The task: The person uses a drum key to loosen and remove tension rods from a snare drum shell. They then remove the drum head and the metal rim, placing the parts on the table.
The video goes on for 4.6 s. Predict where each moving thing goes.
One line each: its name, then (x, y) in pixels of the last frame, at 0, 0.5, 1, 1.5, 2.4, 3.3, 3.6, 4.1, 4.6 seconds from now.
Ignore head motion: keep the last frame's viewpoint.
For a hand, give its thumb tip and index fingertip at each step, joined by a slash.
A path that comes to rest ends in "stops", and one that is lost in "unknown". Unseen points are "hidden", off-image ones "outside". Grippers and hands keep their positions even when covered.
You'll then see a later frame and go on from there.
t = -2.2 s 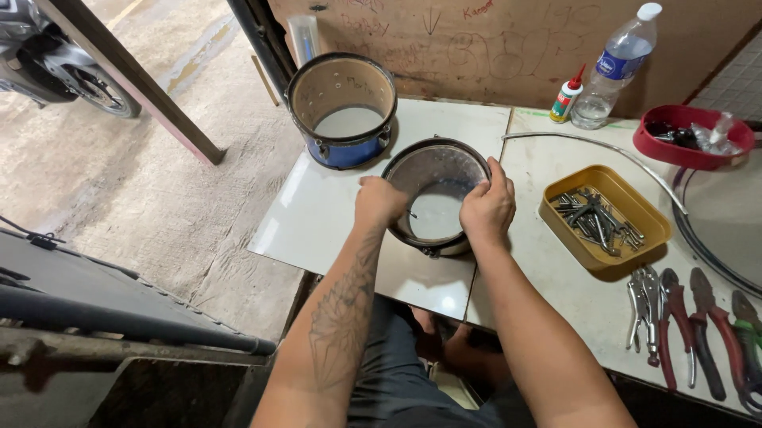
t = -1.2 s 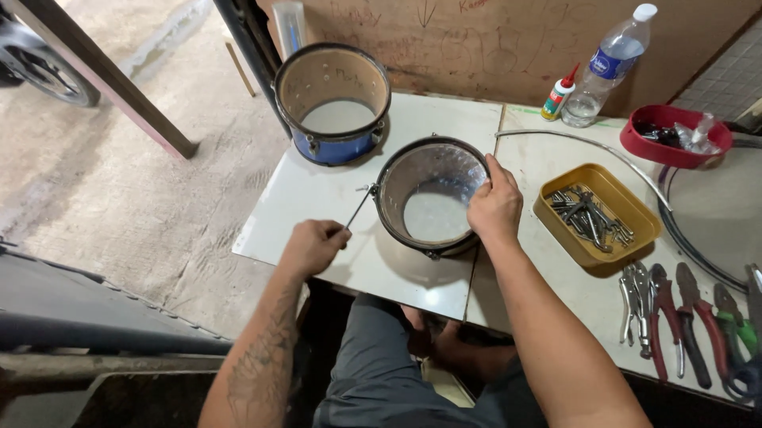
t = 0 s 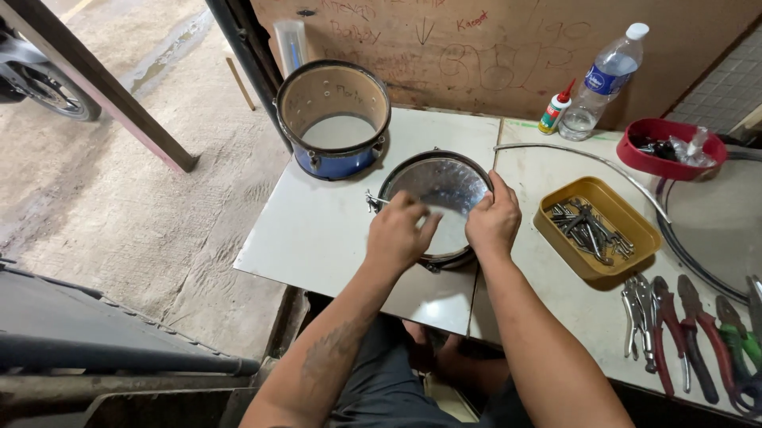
small drum with clear head and black rim: (436, 208) (433, 207) (434, 200) (423, 239) (409, 232) stops
silver wrench: (386, 202) (346, 220) (346, 197) (328, 261) (330, 211) (338, 228) (342, 236) (319, 221) (344, 204)
small metal drum key: (371, 200) (370, 197) (372, 184) (355, 239) (348, 220) (344, 206) (345, 210) (349, 211) (348, 216)
left hand: (439, 215)/(428, 217) (327, 240)/(318, 239) (319, 200)/(331, 199) (301, 269)/(315, 268) (323, 180)/(328, 185) (396, 232)/(390, 226) (340, 266)/(325, 256) (292, 225)/(306, 220) (339, 166)/(349, 173)
right hand: (491, 197)/(492, 173) (488, 195)/(488, 171) (485, 197)/(490, 170) (444, 204)/(455, 181) (419, 222)/(448, 182) (449, 193)/(448, 179) (447, 195)/(448, 178) stops

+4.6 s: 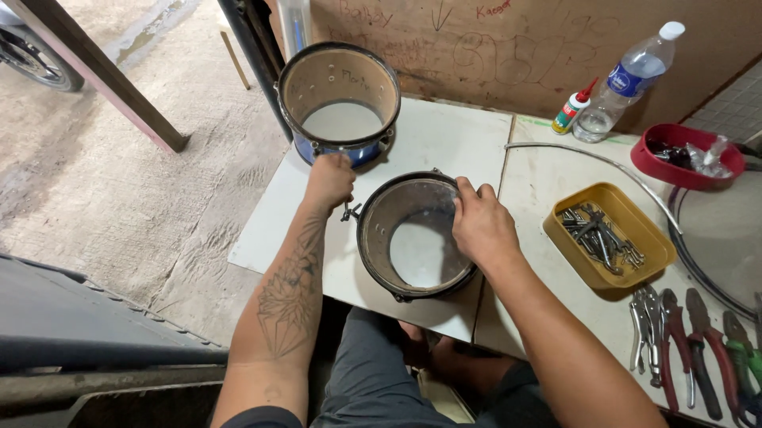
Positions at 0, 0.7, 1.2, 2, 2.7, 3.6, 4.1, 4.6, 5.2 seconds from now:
small drum with clear head and black rim: (419, 235) (419, 231) (422, 230) (417, 220) stops
silver wrench: (346, 200) hidden hidden (367, 219) (378, 270) hidden hidden (379, 303) (358, 258)
small metal drum key: (350, 213) (350, 208) (351, 203) (371, 239) (387, 270) (386, 261) (386, 276) (376, 266) (384, 272)
left hand: (342, 159)/(353, 167) (425, 207)/(402, 219) (433, 191)/(408, 190) (370, 233)/(366, 234) (375, 284)/(369, 285) (467, 267)/(463, 254) (461, 343)/(423, 333) (392, 333)/(376, 294) (335, 235)/(327, 234)
right hand: (457, 201)/(461, 179) (466, 197)/(459, 176) (464, 195)/(459, 176) stops

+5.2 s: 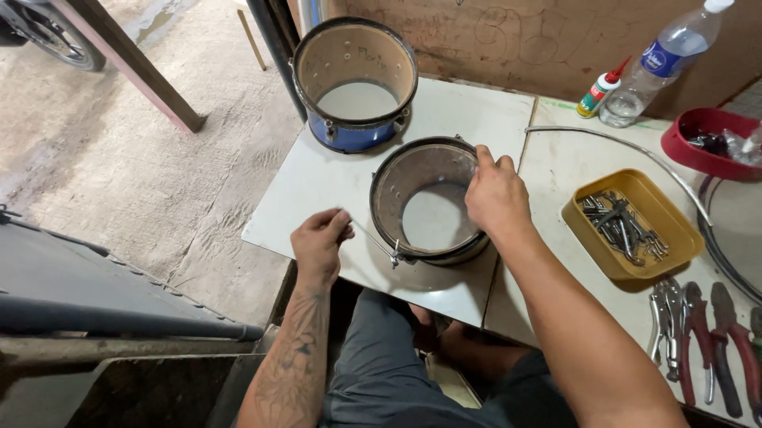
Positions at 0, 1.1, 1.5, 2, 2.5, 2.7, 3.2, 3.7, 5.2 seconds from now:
silver wrench: (369, 237) (398, 285) (357, 257) (419, 190) (411, 265) (410, 279) (380, 278) (366, 259) hidden
left hand: (347, 213)/(339, 212) (405, 332)/(403, 320) (330, 260)/(320, 256) (419, 189)/(427, 178) (478, 310)/(464, 311) (433, 327)/(431, 321) (368, 313)/(370, 275) (342, 284)/(363, 257) (406, 194)/(391, 176)

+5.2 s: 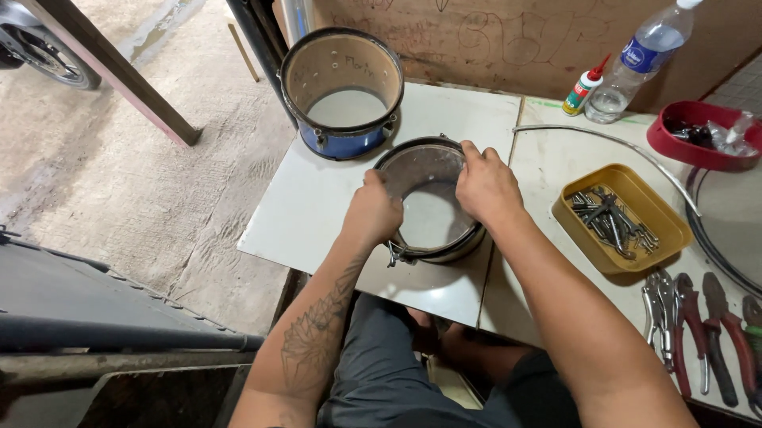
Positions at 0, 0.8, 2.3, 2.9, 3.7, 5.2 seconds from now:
silver wrench: hidden hidden (482, 256) (497, 293) (527, 297) (537, 296)
small metal drum key: (392, 256) hidden (355, 240) (355, 240) (355, 240) hidden
left hand: (396, 199)/(380, 182) (433, 215)/(445, 195) (418, 283)/(428, 278) (406, 245)/(400, 222) (443, 219)/(436, 202) (355, 245)/(361, 242)
right hand: (467, 167)/(465, 143) (472, 156)/(467, 146) (472, 262)/(475, 241) (503, 310)/(496, 303) (520, 314)/(525, 302) (544, 312)/(542, 297)

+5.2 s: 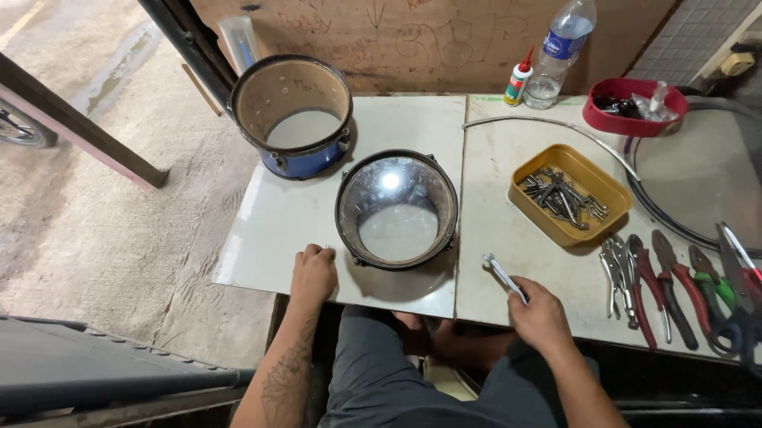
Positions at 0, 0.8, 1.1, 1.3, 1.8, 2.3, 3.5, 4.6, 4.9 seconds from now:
silver wrench: (506, 278) (569, 210) stops
small metal drum key: hidden (316, 280) (371, 266) (427, 253) (443, 151) (432, 153) hidden hidden hidden
left hand: (328, 259)/(334, 255) (306, 284)/(306, 279) (401, 282)/(406, 267) (416, 260)/(422, 245) (388, 192)/(383, 177) (379, 188)/(372, 174) (425, 153)/(408, 167) (348, 166)/(353, 163) (348, 167)/(352, 165)
right hand: (514, 293)/(511, 279) (567, 223)/(580, 198) (439, 281)/(432, 255) (430, 266)/(426, 243) (458, 163)/(456, 150) (448, 166)/(450, 152) (439, 162)/(421, 142) (416, 163)/(430, 143) (412, 162)/(430, 143)

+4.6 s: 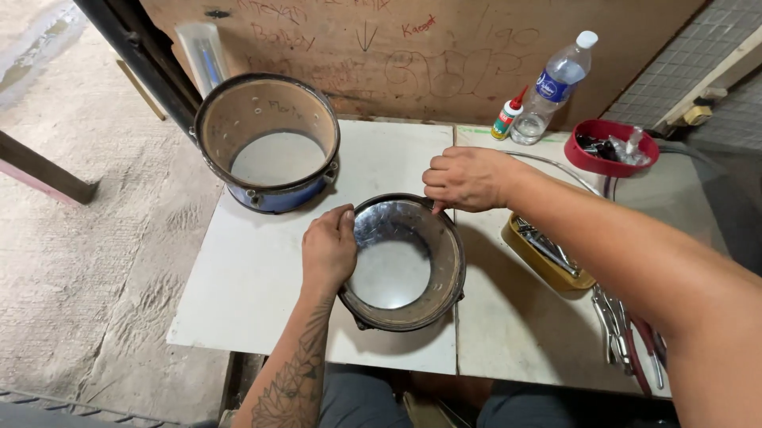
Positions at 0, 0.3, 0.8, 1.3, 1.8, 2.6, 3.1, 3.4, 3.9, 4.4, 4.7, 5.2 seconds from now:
small drum with clear head and black rim: (399, 262) (399, 261) (398, 259) (397, 254) (390, 248) (390, 247) (390, 250) (390, 250) (390, 252) (389, 259) stops
small metal drum key: hidden hidden hidden (450, 183) (465, 257) (453, 244) (468, 257) (465, 262) hidden hidden hidden (459, 288)
left hand: (348, 214)/(351, 207) (348, 214)/(349, 209) (347, 212)/(349, 208) (340, 216)/(341, 211) (328, 226)/(326, 218) stops
right hand: (427, 214)/(441, 191) (423, 212)/(441, 191) (417, 188)/(442, 197) (448, 179)/(443, 173) (473, 260)/(464, 254) (479, 257)/(452, 253) (472, 272)/(474, 242) (466, 275)/(474, 247) (463, 280)/(471, 255) (460, 297)/(468, 272) (457, 306)/(466, 281) (460, 303)/(467, 277)

